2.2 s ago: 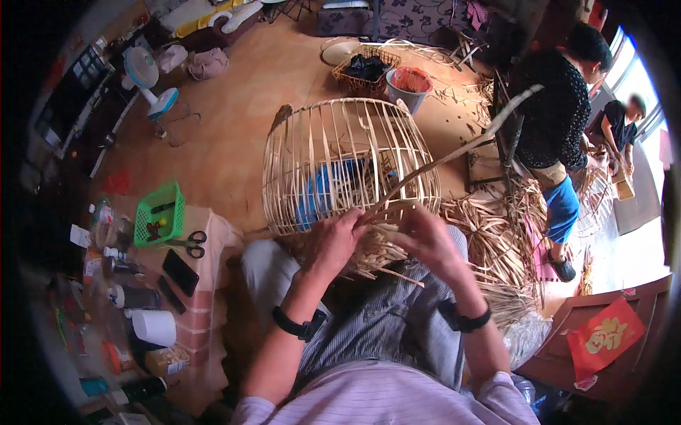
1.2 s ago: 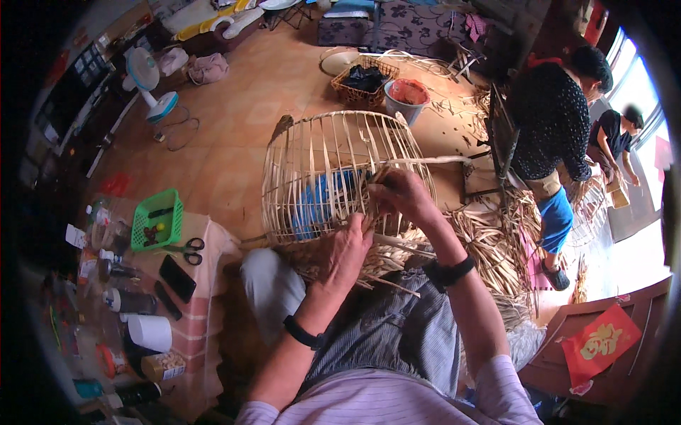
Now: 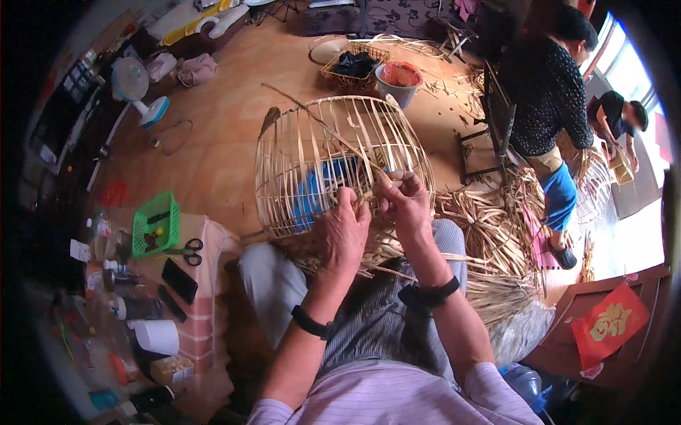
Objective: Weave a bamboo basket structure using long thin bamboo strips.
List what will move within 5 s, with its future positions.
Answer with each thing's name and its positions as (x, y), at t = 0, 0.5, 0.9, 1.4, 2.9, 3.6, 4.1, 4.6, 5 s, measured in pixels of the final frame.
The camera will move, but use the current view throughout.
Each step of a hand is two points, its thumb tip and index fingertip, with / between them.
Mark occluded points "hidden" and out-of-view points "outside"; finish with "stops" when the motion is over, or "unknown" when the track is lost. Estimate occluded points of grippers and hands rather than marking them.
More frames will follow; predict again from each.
long dried weaving strip: (346, 143) (369, 183) (378, 176) (378, 198) (411, 220) (418, 220) hidden hidden hidden
long dried weaving strip: hidden hidden hidden hidden (390, 253) (382, 246) (401, 211) (404, 188) (431, 172)
left hand: (363, 204)/(350, 201) (364, 217)/(353, 204) (360, 223)/(360, 210) (358, 223)/(361, 213) (364, 220)/(373, 209) (372, 219)/(375, 212) (377, 229)/(371, 219) (365, 221)/(362, 219) (377, 218)/(370, 215)
right hand: (384, 181)/(391, 175) (400, 235)/(405, 226) (406, 199)/(406, 202) (399, 238)/(401, 259) (407, 276)/(418, 277) (393, 266)/(401, 262) (450, 199)/(421, 224) (375, 208)/(377, 208) (395, 185)/(391, 195)

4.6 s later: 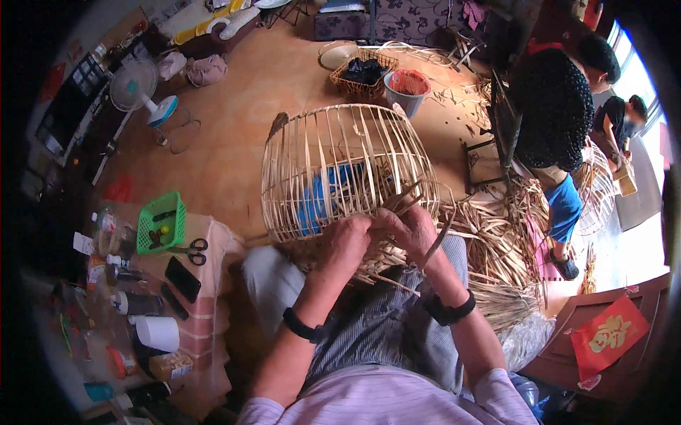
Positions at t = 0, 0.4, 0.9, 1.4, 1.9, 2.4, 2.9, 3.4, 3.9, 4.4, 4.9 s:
long dried weaving strip: (410, 197) (437, 181) (409, 171) (385, 181) (373, 191) (384, 221) (376, 214) (357, 203) (348, 222) (349, 202) (365, 204)
left hand: (370, 228)/(367, 226) (382, 225)/(375, 222) (373, 228)/(376, 226) (375, 224)/(374, 222) (375, 226)/(373, 225) (383, 229)/(376, 228) (377, 231)/(371, 227) (336, 223)/(330, 225) (316, 231)/(325, 218) (308, 236)/(321, 213) (300, 239)/(312, 226)
right hand: (381, 215)/(382, 216) (401, 193)/(397, 203) (382, 188)/(387, 185) (381, 193)/(380, 185) (394, 197)/(403, 193) (405, 233)/(414, 231) (402, 214)/(400, 224) (371, 215)/(368, 220) (349, 236)/(361, 236) (405, 209)/(385, 226) (425, 209)/(408, 216)

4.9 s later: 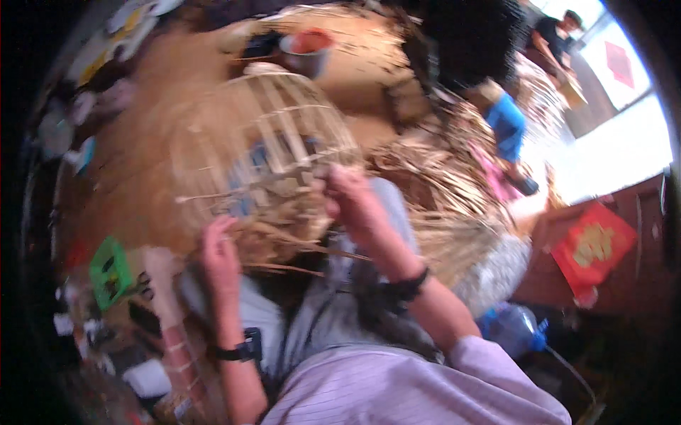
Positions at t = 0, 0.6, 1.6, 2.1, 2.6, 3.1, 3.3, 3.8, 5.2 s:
bamboo basket frame: (266, 165) (275, 167) (269, 165) (270, 164) (274, 157) (251, 164) (245, 166) (241, 168) (248, 168)
long dried weaving strip: hidden (275, 244) (323, 279) (321, 280) (339, 255) (321, 244) hidden hidden (289, 240)
long dried weaving strip: (266, 182) (329, 188) (337, 229) (342, 231) (335, 212) (296, 209) (369, 208) (363, 201) (377, 232)
flat tan weaving strip: hidden hidden hidden hidden (481, 218) (309, 199) (377, 211) (383, 198) (392, 237)
left hand: (223, 239)/(230, 222) (213, 234)/(211, 214) (201, 241)/(199, 220) (200, 241)/(201, 220) (222, 230)/(223, 211) (260, 217)/(255, 203) (262, 213)/(256, 201) (256, 212)/(255, 200) (255, 216)/(252, 207)
right hand: (335, 167)/(319, 180) (369, 195)/(339, 202) (413, 254)/(414, 247) (420, 255)/(418, 252) (478, 216)/(479, 211) (324, 210)/(317, 191) (286, 211)/(292, 197) (265, 207)/(273, 196) (298, 228)/(300, 216)

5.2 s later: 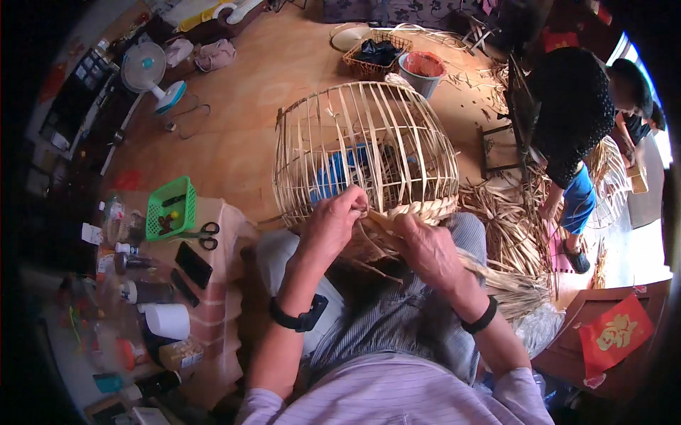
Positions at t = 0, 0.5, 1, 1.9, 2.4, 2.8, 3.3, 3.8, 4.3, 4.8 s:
long dried weaving strip: (383, 242) (377, 237) (384, 236) (445, 146) (427, 111) (386, 97) (372, 107) (345, 187) (321, 179) (323, 177)
long dried weaving strip: (463, 258) (447, 231) (460, 232) (466, 240) (476, 245) (465, 247) (462, 245) (474, 251) (468, 250) (467, 252)
flat tan weaving strip: (473, 266) (464, 236) (477, 238) (481, 245) (488, 253) (478, 255) (473, 253) hidden hidden hidden
left hand: (358, 211)/(359, 202) (360, 209)/(368, 199) (361, 215)/(367, 204) (363, 222)/(365, 194) (366, 230)/(368, 207) (362, 227)/(367, 206) (358, 223)/(368, 210) (354, 223)/(371, 201) (357, 226)/(364, 204) (354, 221)/(362, 198)
right hand: (396, 234)/(402, 225) (379, 241)/(396, 228) (379, 212)/(374, 229) (378, 191)/(387, 185) (387, 202)/(398, 183) (382, 197)/(386, 188) (384, 207)/(383, 192) (388, 213)/(399, 205) (379, 206)/(392, 196) (375, 210)/(392, 201)

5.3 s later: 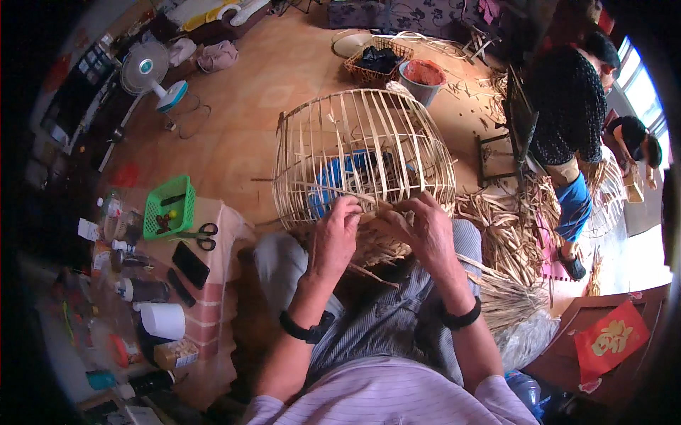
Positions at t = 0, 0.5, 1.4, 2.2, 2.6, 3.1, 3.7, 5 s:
bamboo basket frame: (364, 170) (366, 171) (370, 170) (382, 171) (389, 178) (384, 175) (384, 176) (380, 171)
long dried weaving strip: (346, 192) (382, 201) (412, 214) (461, 229) (449, 223) (438, 228) (431, 231) (442, 228)
long dried weaving strip: (468, 261) (411, 248) (406, 240) (414, 244) (441, 256) (427, 261) (423, 265) (429, 249)
flat tan weaving strip: hidden (404, 242) (404, 240) (414, 247) (439, 260) (423, 274) (420, 279) (432, 260)
left hand: (356, 215)/(353, 202) (357, 220)/(357, 204) (359, 220)/(374, 205) (365, 213)/(382, 206) (356, 209)/(365, 204) (337, 208)/(338, 199) (332, 208)/(333, 200) (363, 216)/(362, 203)
right hand: (393, 219)/(402, 209) (413, 209)/(414, 217) (428, 220)/(427, 233) (429, 269)/(435, 264) (512, 273)/(506, 283) (453, 324)/(453, 321) (447, 321)/(447, 313) (548, 256)/(549, 247)

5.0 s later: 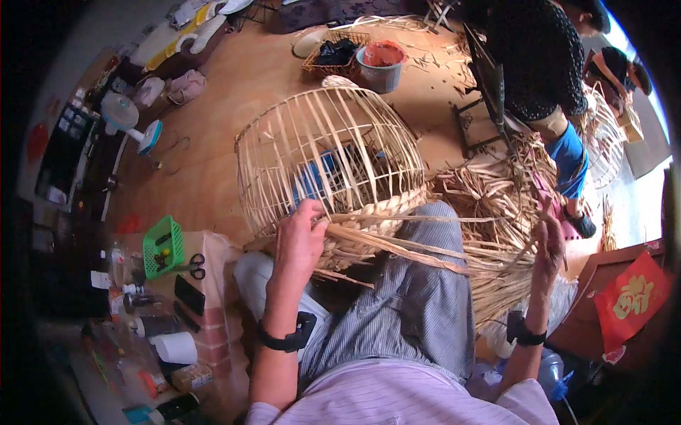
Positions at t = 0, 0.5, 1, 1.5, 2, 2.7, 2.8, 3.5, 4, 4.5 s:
bamboo basket frame: (331, 173) (316, 174) (306, 177) (312, 176) (316, 176) (319, 177) (319, 178) (326, 177) (317, 176) (314, 176)
long dried weaving strip: (399, 242) (441, 240) (448, 256) (448, 251) (450, 251) (444, 251) (383, 245) (364, 239) (367, 239) (353, 241)
thin tan weaving strip: (532, 242) (454, 256) (457, 268) (432, 202) (424, 187) (431, 187) (450, 199) (457, 234) (428, 216) (431, 209)
left hand: (323, 223)/(319, 210) (327, 214)/(328, 206) (331, 215)/(331, 206) (330, 215)/(327, 201) (326, 220)/(326, 205) (321, 224)/(325, 212) (327, 225)/(329, 217) (328, 222)/(334, 205) (330, 217)/(336, 207) (333, 217)/(339, 207)
right hand: (541, 226)/(541, 214) (351, 220)/(361, 205) (338, 211)/(358, 203) (340, 204)/(352, 201) (336, 218)/(346, 207) (340, 227)/(349, 208) (360, 216)/(367, 198) (386, 240)/(387, 225) (370, 251)/(375, 233) (360, 252)/(361, 258)

